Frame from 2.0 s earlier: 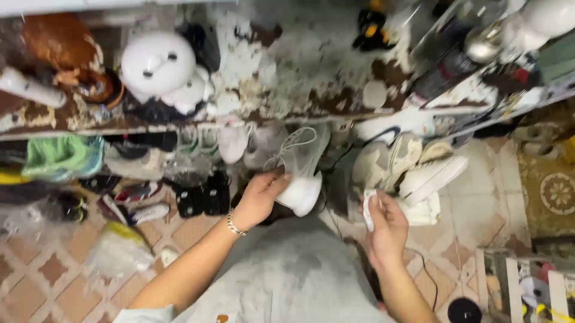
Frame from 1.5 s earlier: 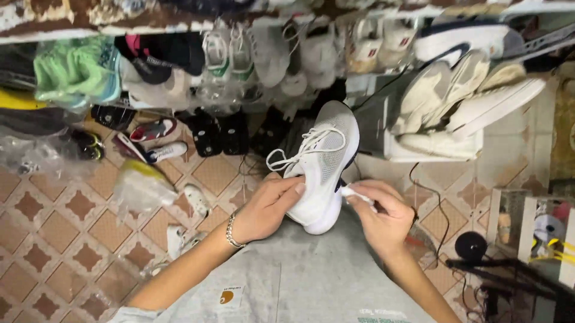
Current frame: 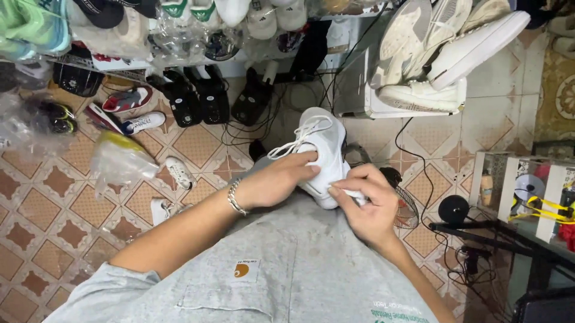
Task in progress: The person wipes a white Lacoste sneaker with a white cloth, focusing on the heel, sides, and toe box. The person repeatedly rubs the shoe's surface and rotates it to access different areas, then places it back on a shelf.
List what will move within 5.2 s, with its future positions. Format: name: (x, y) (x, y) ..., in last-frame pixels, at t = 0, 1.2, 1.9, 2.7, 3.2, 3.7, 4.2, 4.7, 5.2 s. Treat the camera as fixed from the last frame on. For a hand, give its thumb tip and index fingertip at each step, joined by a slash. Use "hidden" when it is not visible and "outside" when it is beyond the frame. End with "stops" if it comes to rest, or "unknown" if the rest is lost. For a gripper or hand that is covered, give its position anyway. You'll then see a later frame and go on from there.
white Lacoste sneaker: (322, 156) (321, 171) (314, 168) (317, 171) (317, 173) (318, 169) (310, 181) (305, 180) (310, 176)
small white cloth: (354, 194) (369, 189) (363, 188) (365, 189) (349, 202) (359, 186) (371, 172) (351, 178) (377, 171)
left hand: (318, 166)/(325, 164) (327, 180)/(308, 189) (322, 173)/(302, 184) (327, 175)/(308, 186) (330, 176)/(311, 187) (314, 183)/(302, 171) (336, 155)/(313, 176) (333, 148)/(320, 169) (332, 147)/(322, 168)
right hand: (329, 185)/(332, 182) (352, 182)/(353, 183) (345, 178)/(342, 180) (348, 180)/(347, 182) (329, 197)/(331, 196) (340, 179)/(342, 179) (351, 163)/(350, 165) (329, 172)/(334, 169) (355, 162)/(355, 163)

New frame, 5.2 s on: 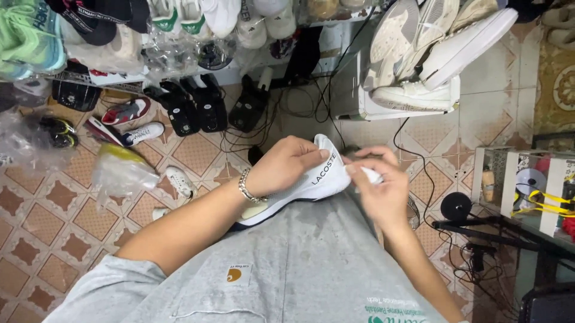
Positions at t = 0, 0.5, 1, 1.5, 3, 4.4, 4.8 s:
white Lacoste sneaker: (304, 183) (300, 186) (296, 180) (299, 170) (309, 157) (309, 161) (294, 162)
small white cloth: (369, 175) (334, 196) (351, 183) (359, 166) (339, 180) (347, 189) (337, 205)
left hand: (324, 153)/(316, 174) (322, 152)/(314, 173) (317, 146)/(316, 162) (325, 123)/(324, 139) (321, 105)/(295, 134) (326, 115)/(296, 134) (308, 127)/(283, 133)
right hand: (348, 167)/(348, 168) (315, 189)/(320, 187) (335, 174)/(333, 174) (343, 153)/(341, 157) (315, 178)/(316, 175) (321, 182)/(323, 183) (317, 206)/(319, 205)

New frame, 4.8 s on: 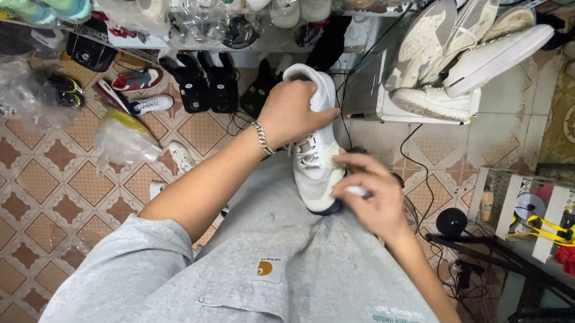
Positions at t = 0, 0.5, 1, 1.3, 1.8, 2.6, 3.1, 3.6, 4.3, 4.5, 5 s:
white Lacoste sneaker: (314, 144) (308, 147) (301, 149) (300, 148) (303, 145) (308, 146) (306, 147) (303, 152) (296, 150) stops
small white cloth: (355, 191) (360, 182) (349, 181) (352, 175) (351, 182) (362, 179) (358, 186) (338, 202) (343, 196) (339, 199) (360, 178)
left hand: (335, 110)/(308, 112) (323, 111)/(301, 115) (311, 115)/(300, 124) (306, 114)/(297, 124) (315, 108)/(296, 109) (318, 108)/(300, 107) (313, 107)/(295, 109) (313, 108)/(294, 111) (299, 108)/(280, 113) stops
right hand: (334, 190)/(336, 189) (337, 178)/(339, 180) (326, 177)/(329, 178) (331, 169)/(331, 171) (329, 181)/(329, 179) (339, 176)/(337, 175) (337, 185)/(336, 184) (316, 200)/(318, 198) (327, 192)/(328, 193) (316, 198)/(320, 196) (338, 173)/(339, 175)

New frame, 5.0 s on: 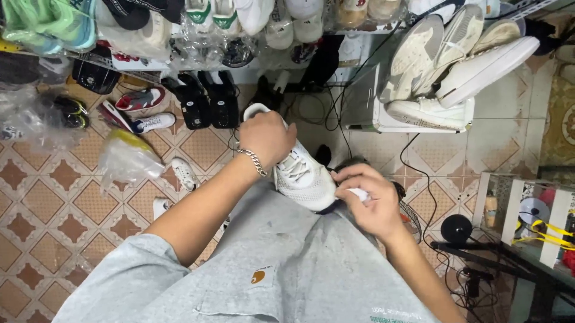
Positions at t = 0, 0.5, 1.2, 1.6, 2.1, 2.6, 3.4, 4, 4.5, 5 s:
white Lacoste sneaker: (296, 166) (295, 165) (300, 161) (303, 161) (308, 155) (304, 160) (307, 161) (309, 159) (301, 164) (294, 178)
small white cloth: (358, 194) (335, 214) (356, 196) (351, 201) (359, 187) (341, 211) (354, 190) (353, 204) (354, 192) (354, 191)
left hand: (295, 127)/(276, 132) (294, 126)/(276, 131) (304, 122)/(284, 127) (310, 122)/(290, 130) (317, 120)/(292, 130) (312, 123)/(289, 135) (314, 124)/(290, 137) (307, 123)/(281, 141) (291, 166)/(285, 134) (294, 164)/(269, 150)
right hand: (336, 189)/(337, 191) (319, 212)/(319, 213) (336, 188)/(335, 191) (334, 197)/(334, 198) (339, 182)/(339, 183) (321, 212)/(324, 212) (334, 187)/(334, 187) (329, 197)/(333, 199) (335, 181)/(336, 186) (334, 182)/(336, 185)

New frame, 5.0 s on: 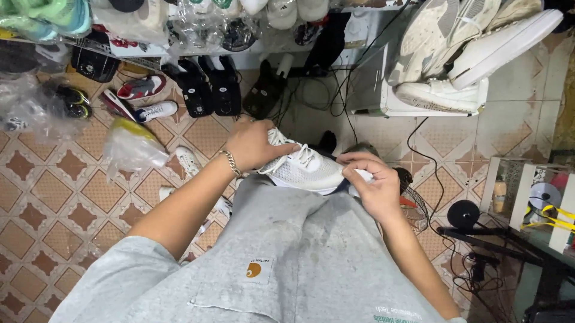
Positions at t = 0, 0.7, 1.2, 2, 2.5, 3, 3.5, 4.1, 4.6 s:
white Lacoste sneaker: (298, 165) (294, 151) (301, 161) (298, 154) (304, 183) (347, 173) (338, 176) stops
small white cloth: (361, 178) (366, 146) (364, 169) (381, 142) (404, 129) (384, 70) (435, 58) (473, 30) (428, 61)
left hand: (298, 151)/(273, 137) (282, 142)/(258, 155) (285, 154)/(259, 171) (283, 148)/(250, 168) (255, 180)/(225, 169) (332, 194)/(307, 163) outside outside (370, 37)/(384, 1)
right hand: (340, 169)/(342, 171) (350, 137)/(352, 138) (339, 162)/(342, 163) (361, 132)/(361, 134) (419, 104)/(415, 105) (397, 31)/(389, 6) (444, 16)/(461, 42) (457, 17)/outside (404, 51)/(432, 23)

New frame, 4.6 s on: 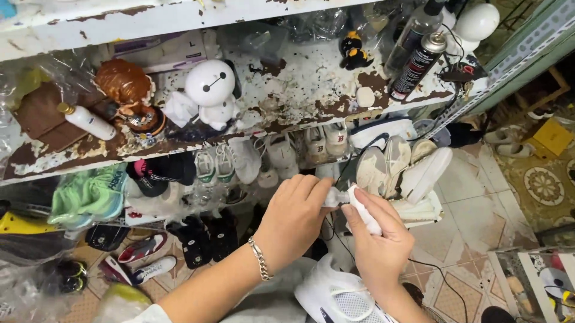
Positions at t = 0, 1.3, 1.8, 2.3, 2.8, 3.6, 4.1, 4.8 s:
white Lacoste sneaker: (337, 296) (337, 296) (337, 296) (337, 296) (360, 303) (323, 292) (319, 291) (318, 290)
small white cloth: (363, 211) (377, 215) (360, 201) (366, 216) (404, 255) (340, 310) (345, 299) (334, 312)
small clear bottle: (332, 197) (305, 128) hidden hidden hidden hidden hidden hidden
left hand: (327, 201)/(328, 183) (315, 140)/(310, 128) unknown
right hand: (348, 207)/(357, 192) (373, 209)/(374, 195) (358, 198)/(354, 189) (360, 208)/(362, 197) (390, 236)/(404, 241) (326, 299)/(326, 297) (324, 299)/(324, 295) (315, 306)/(314, 305)

